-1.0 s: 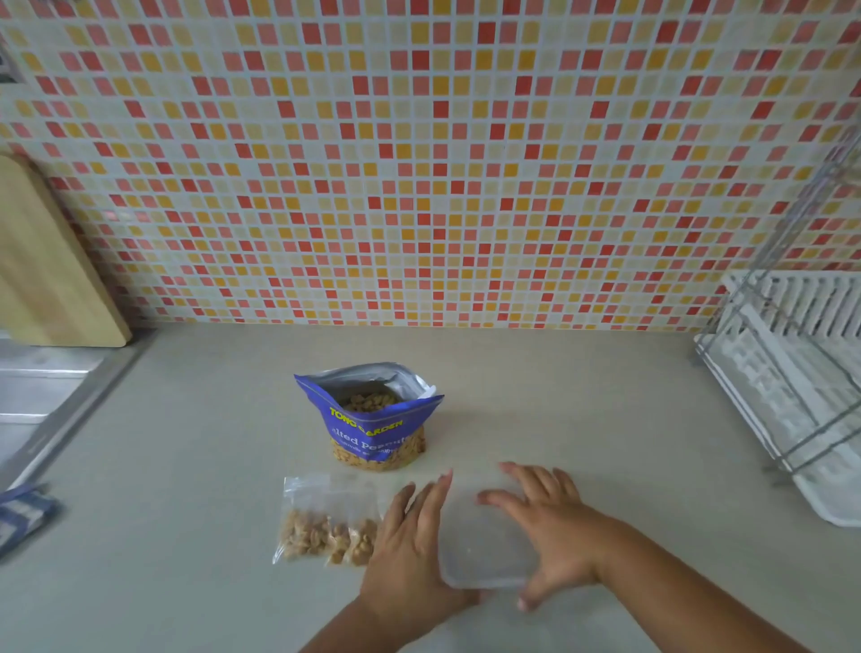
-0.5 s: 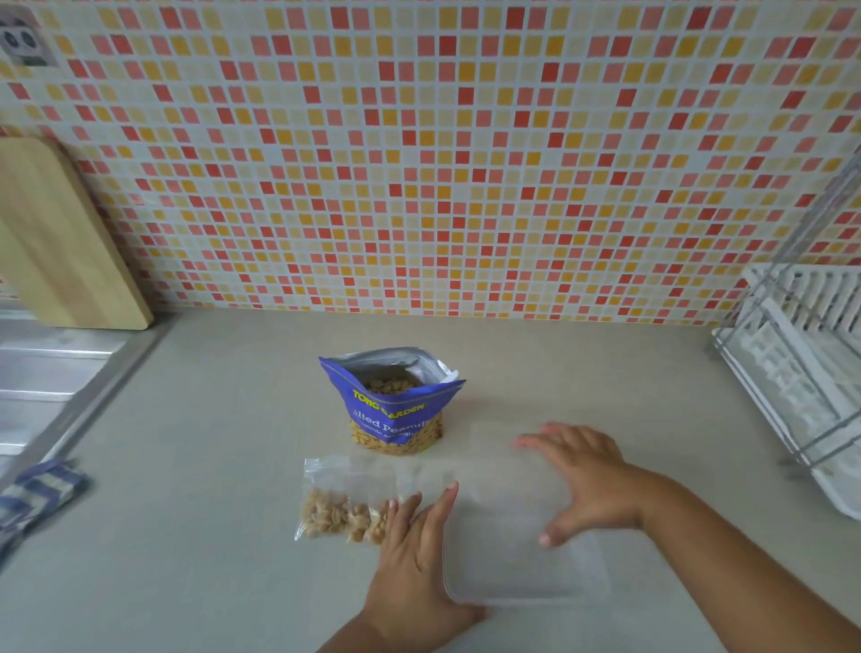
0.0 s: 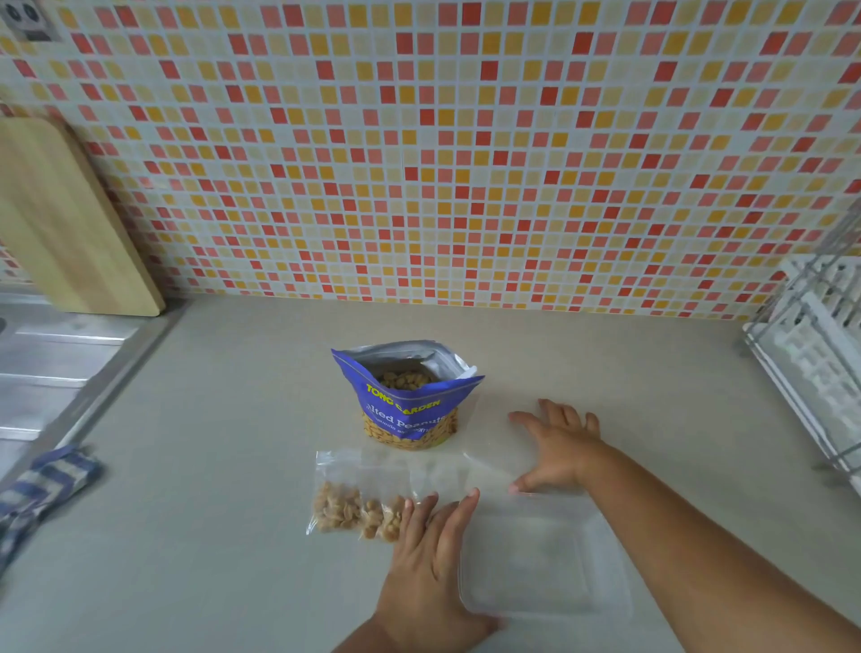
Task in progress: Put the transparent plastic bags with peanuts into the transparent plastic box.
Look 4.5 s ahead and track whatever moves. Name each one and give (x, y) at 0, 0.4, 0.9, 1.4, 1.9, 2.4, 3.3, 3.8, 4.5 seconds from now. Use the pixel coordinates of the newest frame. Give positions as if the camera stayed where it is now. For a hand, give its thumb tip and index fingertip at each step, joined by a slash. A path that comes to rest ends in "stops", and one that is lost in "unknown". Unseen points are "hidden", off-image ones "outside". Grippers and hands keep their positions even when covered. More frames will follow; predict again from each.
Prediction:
clear plastic box: (541, 555) (521, 552) stops
small clear bag of peanuts: (377, 497) (386, 507) (394, 512) (379, 490) (533, 516) (593, 503) (647, 596) (547, 588) (527, 568)
left hand: (511, 628)/(474, 487) (396, 515)/(376, 450) (373, 478)/(367, 465) (370, 462)/(371, 466) (520, 477)/(519, 474) (576, 459)/(577, 461) (626, 535)/(623, 531) (513, 544)/(523, 516) (524, 613)/(494, 569)
right hand: (510, 490)/(512, 410) (434, 476)/(450, 453) (405, 481)/(415, 470) (398, 465)/(410, 471) (549, 478)/(566, 486) (610, 461)/(628, 473) (660, 545)/(670, 554) (565, 532)/(564, 531) (527, 571)/(533, 568)

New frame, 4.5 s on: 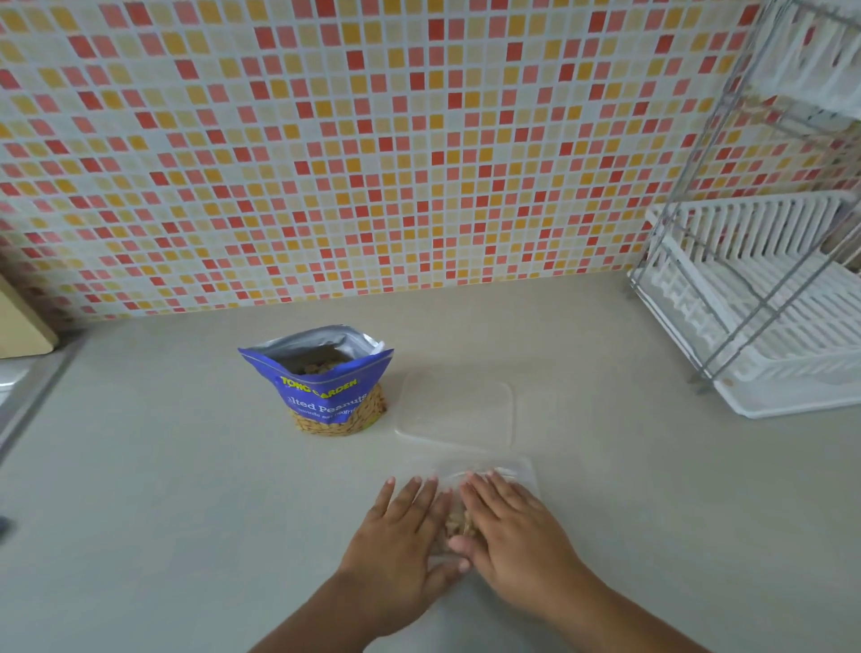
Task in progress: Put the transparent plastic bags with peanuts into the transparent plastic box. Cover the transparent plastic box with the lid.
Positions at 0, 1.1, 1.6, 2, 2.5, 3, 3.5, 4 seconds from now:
clear plastic lid: (455, 412) (448, 407) (456, 412) (453, 491) (449, 490) (449, 495) (451, 414) (448, 398)
clear plastic box: (471, 512) (471, 512) (471, 512) (471, 512) (471, 512) (453, 505) (453, 426) (448, 411)
small clear bag of peanuts: (461, 517) (449, 508) (449, 508) (449, 508) (449, 508) (437, 512) hidden hidden
left hand: (459, 555)/(434, 526) (433, 552)/(379, 443) (431, 546)/(378, 444) (431, 545)/(379, 446) (432, 545)/(381, 444) (405, 492)/(385, 432) (446, 413)/(425, 378) (444, 400)/(422, 362)
right hand: (455, 516)/(469, 516) (448, 426)/(465, 368) (471, 380)/(469, 377) (452, 441)/(449, 449) (458, 436)/(440, 433) (458, 478)/(462, 482) (459, 399)/(469, 412) (455, 391)/(452, 360)

